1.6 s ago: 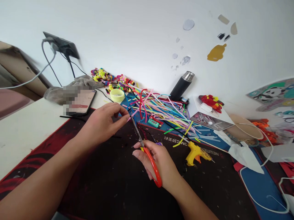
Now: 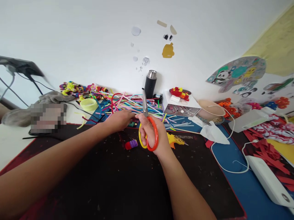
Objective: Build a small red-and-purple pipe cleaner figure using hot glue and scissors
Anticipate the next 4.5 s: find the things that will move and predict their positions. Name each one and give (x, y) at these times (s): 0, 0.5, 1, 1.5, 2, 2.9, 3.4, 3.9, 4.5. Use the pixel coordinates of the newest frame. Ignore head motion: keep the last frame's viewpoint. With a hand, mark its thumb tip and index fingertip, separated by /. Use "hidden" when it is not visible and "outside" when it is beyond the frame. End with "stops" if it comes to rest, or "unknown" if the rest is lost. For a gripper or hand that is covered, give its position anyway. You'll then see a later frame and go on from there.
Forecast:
red and yellow handled scissors: (147, 122) (143, 125) (139, 127) (125, 137) (124, 140) (121, 144) (119, 147) stops
small white pipe cleaner piece: hidden hidden hidden (89, 112) (94, 113) (90, 113) (97, 118) (100, 118) (90, 112)
left hand: (132, 119)/(136, 119) (133, 119)/(133, 121) (115, 111)/(114, 107) (96, 111)/(99, 119) (98, 113)/(98, 120) (97, 110)/(98, 124) (99, 115)/(95, 127) (101, 116)/(96, 129) (93, 109)/(93, 122)
right hand: (139, 113)/(135, 119) (133, 116)/(131, 121) (128, 118)/(127, 125) (112, 132)/(115, 137) (108, 136)/(115, 139) (104, 141)/(111, 143) (101, 144)/(108, 146) (99, 144)/(108, 146) (100, 147)/(107, 147)

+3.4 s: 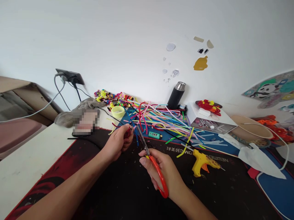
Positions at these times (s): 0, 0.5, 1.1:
small white pipe cleaner piece: (131, 127) (133, 127) (125, 121)
left hand: (134, 124)/(128, 136) (135, 126)/(129, 138) (128, 119)/(126, 130)

